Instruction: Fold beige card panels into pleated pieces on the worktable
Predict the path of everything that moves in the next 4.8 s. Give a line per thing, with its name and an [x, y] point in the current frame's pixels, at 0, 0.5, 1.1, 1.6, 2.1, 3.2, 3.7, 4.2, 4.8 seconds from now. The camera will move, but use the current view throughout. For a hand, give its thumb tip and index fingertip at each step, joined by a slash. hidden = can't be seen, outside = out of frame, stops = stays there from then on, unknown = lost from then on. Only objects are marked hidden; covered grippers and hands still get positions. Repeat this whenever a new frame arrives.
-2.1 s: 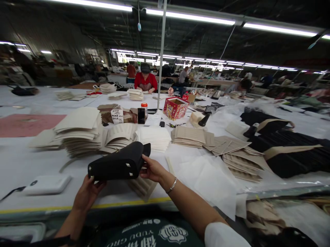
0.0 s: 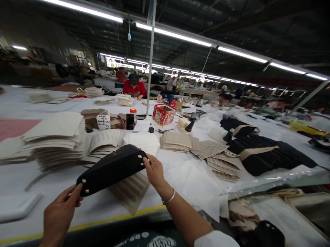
black handbag: [112, 169] [119, 168] [121, 164] [116, 166] [112, 170] [116, 167] [116, 165] [119, 166] [119, 167]
left hand: [82, 185]/[80, 185] [83, 182]/[83, 180] [108, 177]/[109, 159] [118, 174]/[118, 158] [123, 173]/[124, 157] [104, 176]/[111, 156] [103, 175]/[103, 153] [102, 174]/[102, 150] [100, 178]/[94, 152]
right hand: [144, 159]/[141, 155] [147, 157]/[147, 153] [145, 155]/[146, 154] [144, 156]/[144, 155] [142, 158]/[142, 156] [134, 174]/[130, 157] [136, 172]/[133, 156] [139, 173]/[135, 157] [141, 175]/[138, 159]

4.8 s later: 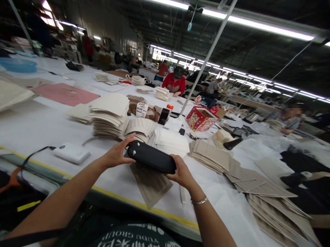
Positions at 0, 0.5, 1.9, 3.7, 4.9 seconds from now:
black handbag: [151, 157] [152, 160] [147, 163] [142, 160] [142, 163]
left hand: [134, 160]/[135, 134] [135, 162]/[137, 137] [133, 167]/[139, 149] [129, 197]/[132, 199] [128, 182]/[136, 179]
right hand: [167, 173]/[168, 156] [169, 177]/[170, 159] [163, 181]/[167, 158] [164, 158]/[164, 158] [166, 164]/[165, 165]

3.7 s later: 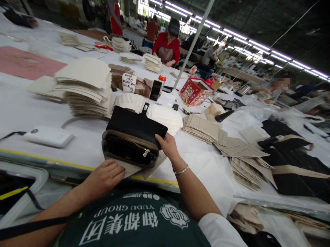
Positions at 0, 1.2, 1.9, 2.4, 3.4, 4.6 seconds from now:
left hand: [121, 175]/[125, 176] [120, 161]/[128, 157] [123, 170]/[130, 163] [123, 171]/[130, 161] stops
right hand: [156, 134]/[156, 135] [157, 140]/[157, 141] [157, 139]/[157, 142] [156, 139]/[155, 139] stops

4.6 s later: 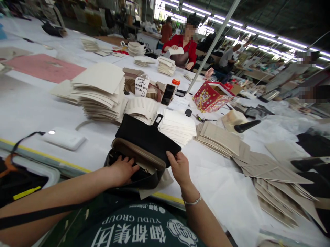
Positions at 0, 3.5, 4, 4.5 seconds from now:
black handbag: [140, 153] [139, 157] [139, 158] [134, 168]
right hand: [168, 152]/[167, 150] [168, 179]/[166, 154] [163, 177]/[161, 153] [163, 171]/[160, 152]

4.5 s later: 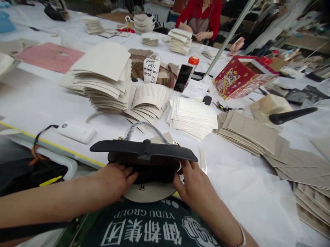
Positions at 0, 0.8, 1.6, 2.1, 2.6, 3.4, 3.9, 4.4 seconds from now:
black handbag: [145, 166] [146, 165] [148, 153] [153, 136] [153, 135] [210, 121] [205, 81] [200, 49]
left hand: [121, 196]/[136, 176] [119, 193]/[137, 183] [123, 175]/[121, 145] [126, 157]/[124, 139] [126, 151]/[129, 134] [132, 150]/[131, 133] unknown
right hand: [178, 172]/[175, 151] [178, 170]/[175, 152] [176, 184]/[173, 158] [183, 164]/[181, 148] [197, 160]/[187, 154] [256, 148]/[246, 147] unknown

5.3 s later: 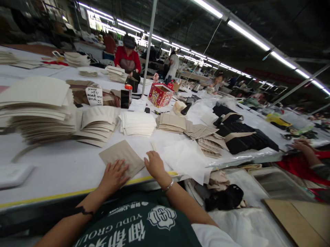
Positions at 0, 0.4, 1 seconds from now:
ivory folding tool: [154, 148] [154, 150] [136, 138]
left hand: [126, 174]/[128, 165] [140, 171]/[144, 164] [127, 176]/[126, 163]
right hand: [145, 160]/[145, 156] [155, 154]/[155, 152] [131, 142]/[132, 139]

